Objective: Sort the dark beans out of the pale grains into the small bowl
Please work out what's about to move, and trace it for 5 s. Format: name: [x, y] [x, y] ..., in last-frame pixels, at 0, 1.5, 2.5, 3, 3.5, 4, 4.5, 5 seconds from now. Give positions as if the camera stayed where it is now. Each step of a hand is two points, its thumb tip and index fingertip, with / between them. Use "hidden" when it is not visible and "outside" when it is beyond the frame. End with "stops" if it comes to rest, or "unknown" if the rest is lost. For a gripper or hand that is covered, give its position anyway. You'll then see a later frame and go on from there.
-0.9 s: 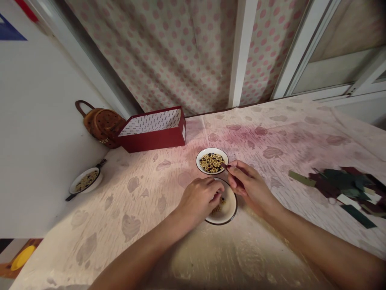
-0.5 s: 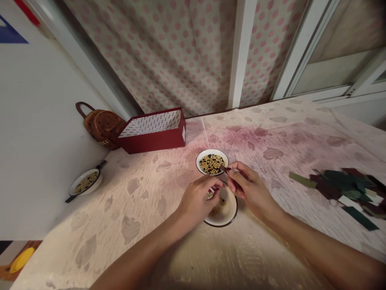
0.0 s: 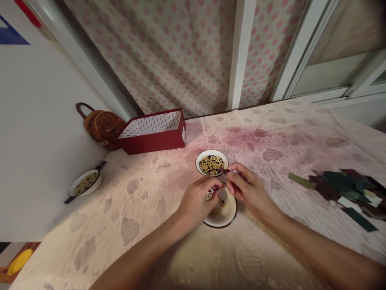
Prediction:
dark red tweezers: [227, 172] [226, 173] [222, 180] [225, 175] [227, 172] [227, 174] [225, 176] [221, 180]
left hand: [216, 192]/[224, 191] [216, 187]/[220, 182] [218, 181]/[214, 171] [213, 168]/[211, 162] [217, 193]/[220, 196] [219, 197]/[220, 200] [218, 187]/[216, 186] [218, 183]/[214, 181]
right hand: [225, 171]/[228, 176] [225, 171]/[227, 176] [223, 182]/[224, 183] [226, 176]/[227, 179] [228, 175]/[229, 176] [227, 176]/[228, 177] [226, 178]/[227, 179] [224, 184]/[224, 183]

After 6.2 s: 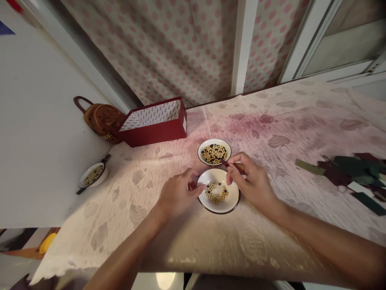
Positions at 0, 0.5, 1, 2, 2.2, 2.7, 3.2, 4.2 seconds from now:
left hand: [205, 185]/[200, 183] [207, 179]/[213, 176] [208, 176]/[210, 174] [219, 195]/[216, 196] [215, 188]/[214, 193] [214, 184]/[214, 190] [218, 175]/[212, 165] [211, 164]/[215, 160]

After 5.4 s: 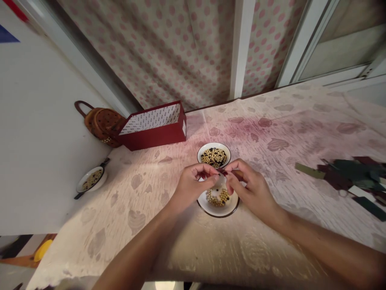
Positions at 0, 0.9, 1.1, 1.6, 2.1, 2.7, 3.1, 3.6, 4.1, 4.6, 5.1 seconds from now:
left hand: [218, 177]/[217, 176] [218, 175]/[216, 174] [212, 167]/[211, 166] [213, 178]/[216, 180] [215, 189]/[214, 195] [219, 177]/[214, 169] [219, 175]/[213, 166] [209, 163]/[212, 158] [216, 186]/[217, 189] [218, 190]/[219, 190] [219, 183]/[221, 181]

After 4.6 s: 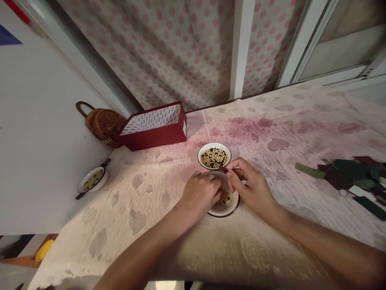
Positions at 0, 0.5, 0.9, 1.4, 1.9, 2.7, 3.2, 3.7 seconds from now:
left hand: [219, 190]/[220, 190] [219, 183]/[221, 180] [218, 177]/[214, 175] [217, 171]/[211, 168] [215, 173]/[220, 173] [217, 187]/[219, 190] [220, 176]/[213, 166] [219, 174]/[212, 165]

